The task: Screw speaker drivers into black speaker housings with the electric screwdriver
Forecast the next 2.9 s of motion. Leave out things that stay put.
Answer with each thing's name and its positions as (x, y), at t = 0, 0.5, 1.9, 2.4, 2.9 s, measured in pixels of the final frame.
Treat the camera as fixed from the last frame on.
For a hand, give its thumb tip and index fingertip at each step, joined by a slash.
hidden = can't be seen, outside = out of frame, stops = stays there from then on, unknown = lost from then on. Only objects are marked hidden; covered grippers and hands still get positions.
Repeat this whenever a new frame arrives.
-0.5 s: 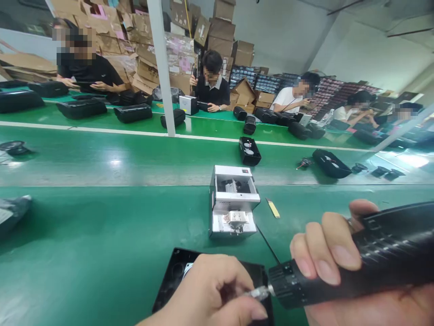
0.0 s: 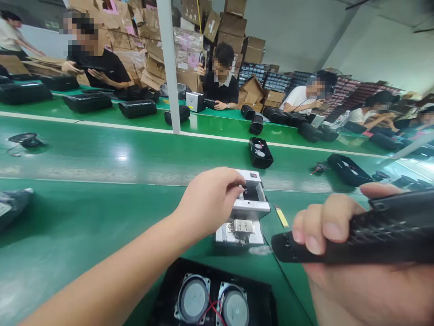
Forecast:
black electric screwdriver: (353, 248) (304, 205) hidden hidden outside
black speaker housing with two drivers: (214, 301) (214, 301) (211, 308) stops
left hand: (236, 190)/(241, 190) (199, 311)/(212, 255) (198, 309)/(219, 273) (204, 307)/(219, 272) (204, 311)/(218, 274)

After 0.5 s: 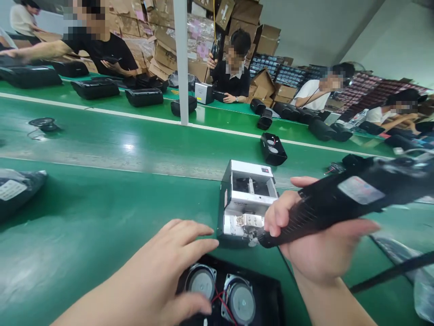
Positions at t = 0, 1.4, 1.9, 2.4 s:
black electric screwdriver: (336, 201) hidden hidden outside
left hand: (207, 300)/(220, 246) (204, 297)/(226, 264) stops

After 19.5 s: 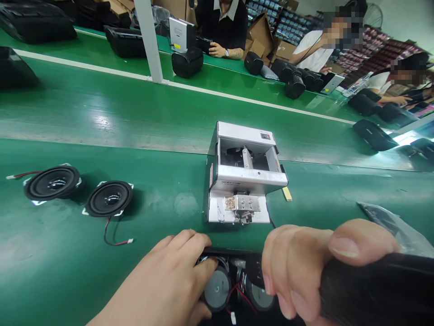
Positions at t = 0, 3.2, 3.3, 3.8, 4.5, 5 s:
black electric screwdriver: (359, 288) hidden (405, 267) hidden hidden (395, 309)
black speaker housing with two drivers: (236, 288) (244, 306) stops
left hand: (195, 309)/(214, 280) (241, 159)/(248, 128) (223, 180)/(230, 153) (194, 267)/(214, 241) (209, 278)/(210, 294) (201, 256)/(207, 262)

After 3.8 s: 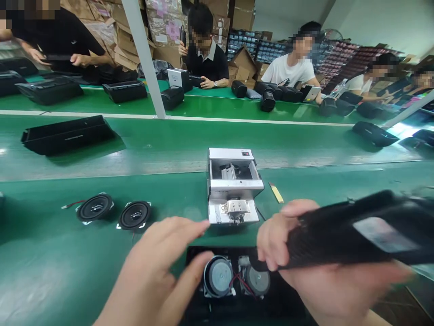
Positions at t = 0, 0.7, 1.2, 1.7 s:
black electric screwdriver: (349, 234) (388, 243) (295, 243) (313, 234)
left hand: (199, 249)/(210, 229) (213, 263)/(214, 276) (205, 247)/(211, 252) (190, 251)/(195, 250)
right hand: (410, 269)/(279, 216) outside/(318, 219) (326, 306)/(238, 228) (320, 240)/(256, 222)

